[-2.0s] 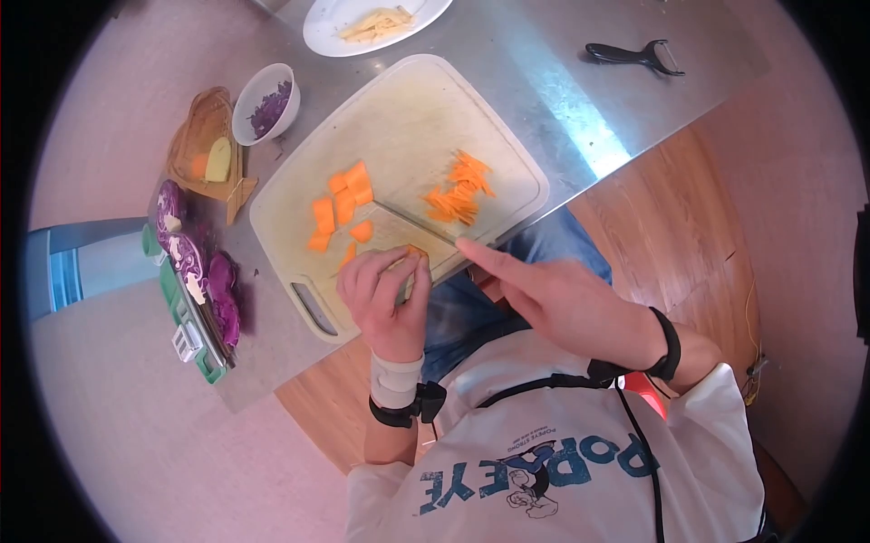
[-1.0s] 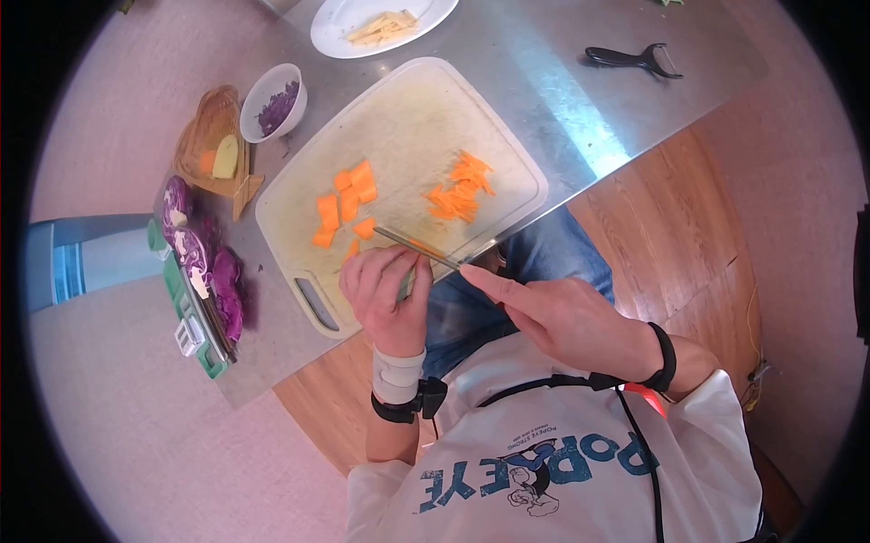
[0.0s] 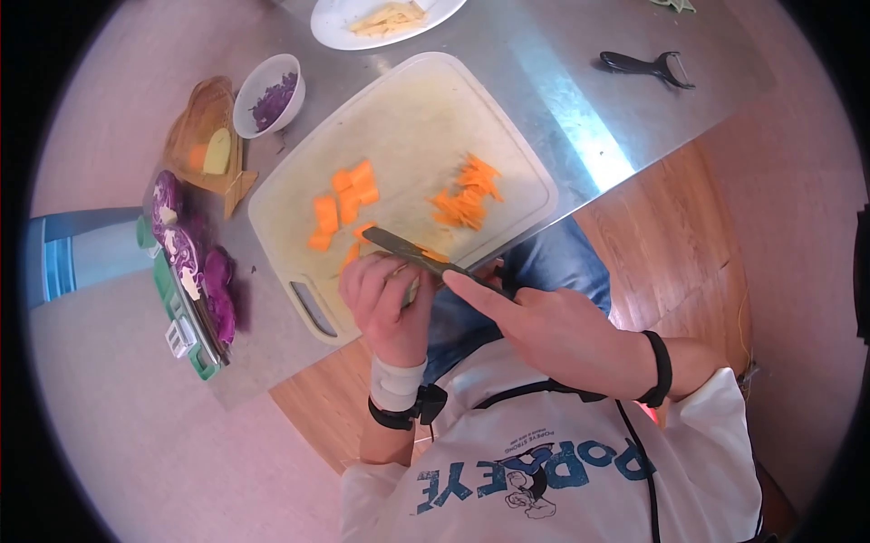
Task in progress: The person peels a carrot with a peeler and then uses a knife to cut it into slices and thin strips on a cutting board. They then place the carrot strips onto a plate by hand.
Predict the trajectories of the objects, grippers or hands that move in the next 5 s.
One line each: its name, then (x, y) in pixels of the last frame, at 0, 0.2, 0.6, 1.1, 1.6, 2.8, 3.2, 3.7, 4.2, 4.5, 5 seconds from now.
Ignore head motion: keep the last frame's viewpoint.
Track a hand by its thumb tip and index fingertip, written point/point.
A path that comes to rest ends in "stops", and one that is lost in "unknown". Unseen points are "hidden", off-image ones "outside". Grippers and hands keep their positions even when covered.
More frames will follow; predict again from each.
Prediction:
black knife with teal handle: (424, 258) (420, 252) (449, 223) (462, 229) (511, 194) (504, 247) (477, 222) (450, 251) (441, 265) (450, 257) (445, 246)
left hand: (424, 273)/(416, 268) (427, 270)/(420, 264) (427, 267)/(423, 263) (400, 282)/(394, 269) (425, 215)/(426, 191) (448, 235)/(454, 200) (400, 274)/(399, 242) (426, 269)/(417, 262) (429, 268)/(420, 261) stops
right hand: (516, 329)/(454, 271) (514, 313)/(458, 262) (523, 283)/(488, 229) (528, 292)/(501, 237) (567, 271)/(543, 206) (547, 302)/(507, 261) (535, 293)/(513, 240) (521, 316)/(495, 264) (515, 325)/(483, 278) (528, 316)/(491, 268) (530, 302)/(492, 251)

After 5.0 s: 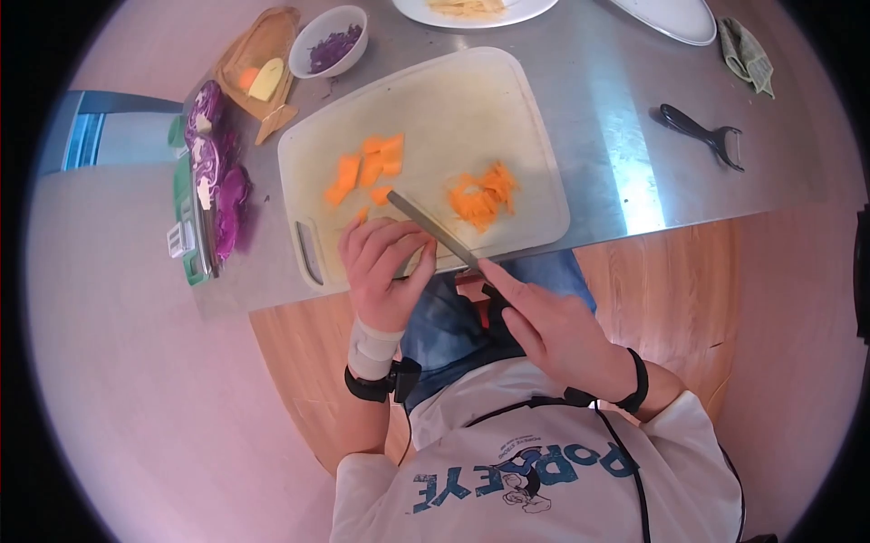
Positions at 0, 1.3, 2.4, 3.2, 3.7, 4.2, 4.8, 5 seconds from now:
black knife with teal handle: (443, 238) (442, 245) (427, 238) (442, 252) (439, 258) (444, 259) (439, 251) (440, 248)
right hand: (505, 315)/(483, 257) (494, 322)/(482, 268) (474, 326)/(460, 273) (488, 333)/(475, 277) (486, 344)/(475, 287) (485, 334)/(490, 289) (501, 338)/(497, 286) (499, 333)/(496, 286)

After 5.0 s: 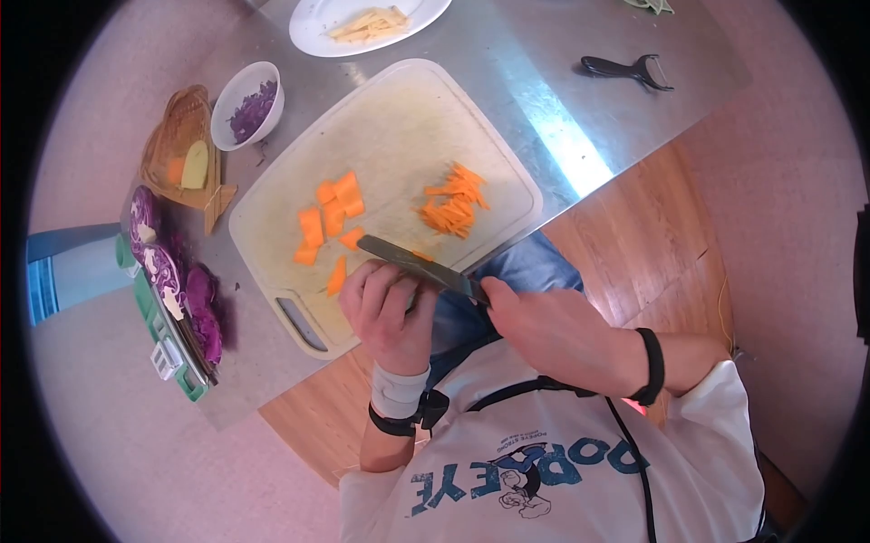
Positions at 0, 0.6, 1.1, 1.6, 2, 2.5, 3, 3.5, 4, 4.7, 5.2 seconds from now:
black knife with teal handle: (431, 269) (438, 243) (441, 275) (439, 274) (426, 271) (436, 255) (435, 270) (431, 273) (425, 271) (446, 238) (473, 244)
left hand: (427, 284)/(418, 277) (422, 274)/(419, 267) (423, 280)/(417, 273) (419, 283)/(413, 275) (421, 286)/(414, 276) (421, 272)/(416, 267) (422, 276)/(415, 271) (421, 279)/(413, 273) (423, 284)/(413, 279) (413, 277)/(408, 264) (450, 247)/(446, 225)
right hand: (520, 325)/(499, 283) (501, 297)/(508, 283) (507, 325)/(510, 300) (508, 325)/(508, 298) (502, 316)/(496, 292) (499, 297)/(514, 289) (500, 312)/(516, 304) (506, 322)/(503, 298) (502, 313)/(498, 297) (511, 289)/(507, 256) (515, 292)/(514, 245)

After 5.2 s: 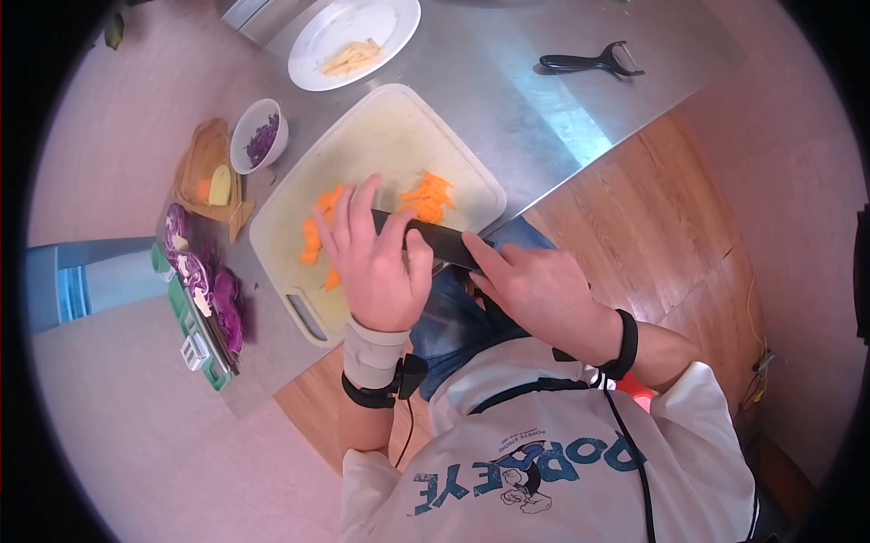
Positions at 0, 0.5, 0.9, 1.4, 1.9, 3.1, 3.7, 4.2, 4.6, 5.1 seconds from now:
black knife with teal handle: (435, 240) (420, 254) (410, 266) (406, 269) (408, 268) (408, 266) (399, 263) (398, 260) (403, 264) (392, 263)
left hand: (411, 243)/(409, 225) (372, 275)/(365, 261) (400, 271)/(391, 267) stops
right hand: (477, 282)/(473, 239) (478, 293)/(475, 267) (470, 306)/(469, 283) (472, 316)/(463, 284) (471, 313)/(464, 280) (484, 312)/(475, 289) (467, 302)/(465, 292) (454, 298)/(470, 290) (464, 301)/(475, 295) (460, 297)/(461, 287)

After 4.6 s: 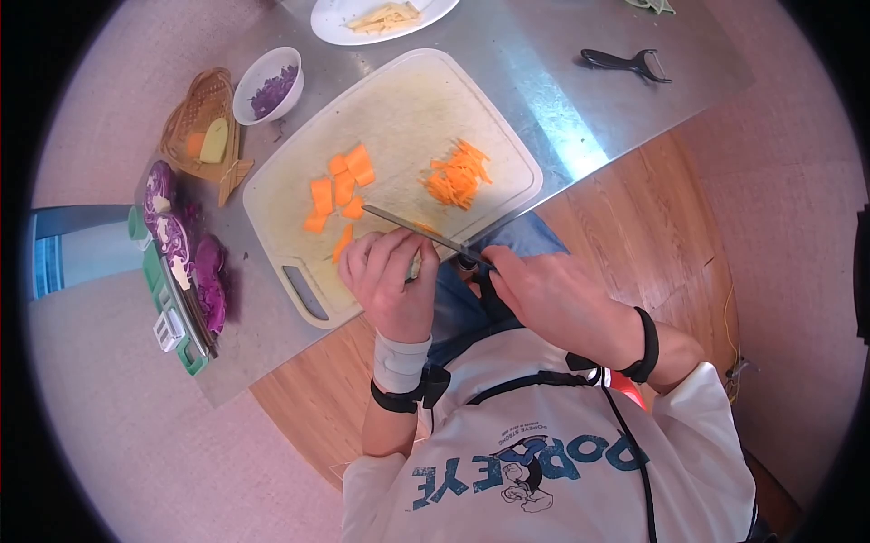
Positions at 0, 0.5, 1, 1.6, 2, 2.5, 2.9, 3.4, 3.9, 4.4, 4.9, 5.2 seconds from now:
black knife with teal handle: (434, 235) (417, 234) (445, 214) (446, 219) (464, 192) (478, 199) (495, 216) (495, 221) (513, 185) (549, 178) (543, 179) (550, 176)
small carrot piece: (424, 228) (423, 227) (440, 220) (443, 212) hidden hidden hidden hidden hidden hidden hidden hidden
left hand: (423, 246)/(416, 238) (422, 247)/(416, 240) (426, 242)/(420, 235) (411, 245)/(405, 240) (439, 229)/(436, 220) (430, 237)/(430, 220) (453, 207)/(457, 177) (457, 207)/(458, 182) (404, 218)/(395, 184) (439, 208)/(431, 184) (444, 211)/(418, 165) (467, 211)/(430, 158)
right hand: (499, 279)/(511, 274) (490, 276)/(493, 265) (497, 255)/(515, 251) (500, 251)/(519, 250) (520, 234)/(520, 216) (530, 247)/(524, 196) (534, 256)/(523, 211) (528, 260)/(514, 216) (559, 229)/(541, 201) (591, 207)/(566, 180) (601, 229)/(571, 180) (605, 221)/(580, 177)

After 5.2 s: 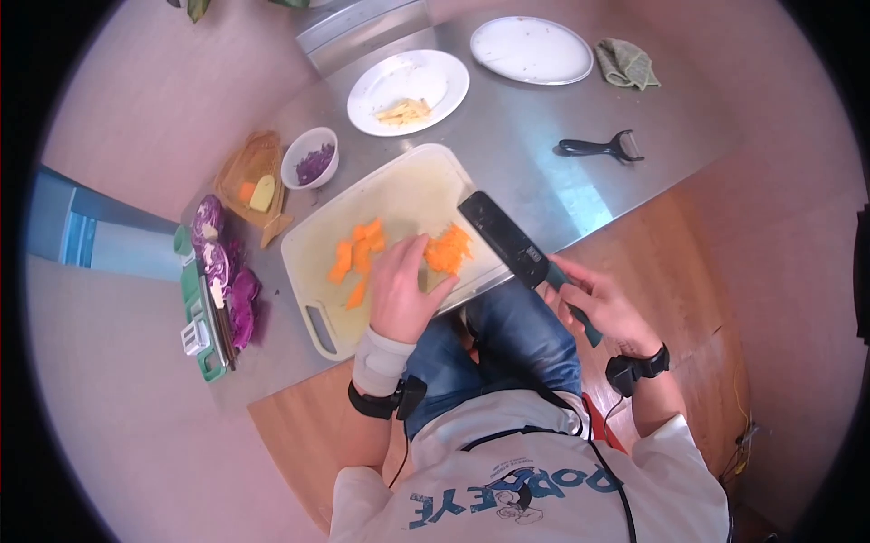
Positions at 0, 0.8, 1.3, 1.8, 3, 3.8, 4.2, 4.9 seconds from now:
black knife with teal handle: (517, 252) (444, 186) (405, 197) (354, 254) (317, 303) (329, 298) (326, 299) (335, 287)
white plate with potato strips: (408, 92) (408, 92) (408, 92) (408, 92) (404, 92) (365, 118) (358, 121) (358, 121)
left hand: (450, 279)/(424, 236) (451, 271)/(461, 250) (476, 299)/(483, 276) (432, 314)/(450, 287) (397, 356)/(411, 327) (416, 353)/(429, 321) (417, 355)/(430, 321) (425, 345)/(438, 312)
right hand: (561, 289)/(543, 253) (474, 251)/(462, 213) (435, 258)/(427, 235) (437, 121)/(444, 96) (470, 89)/(478, 94) (425, 117)/(436, 119) (475, 63)/(495, 58) (577, 80)/(576, 81)

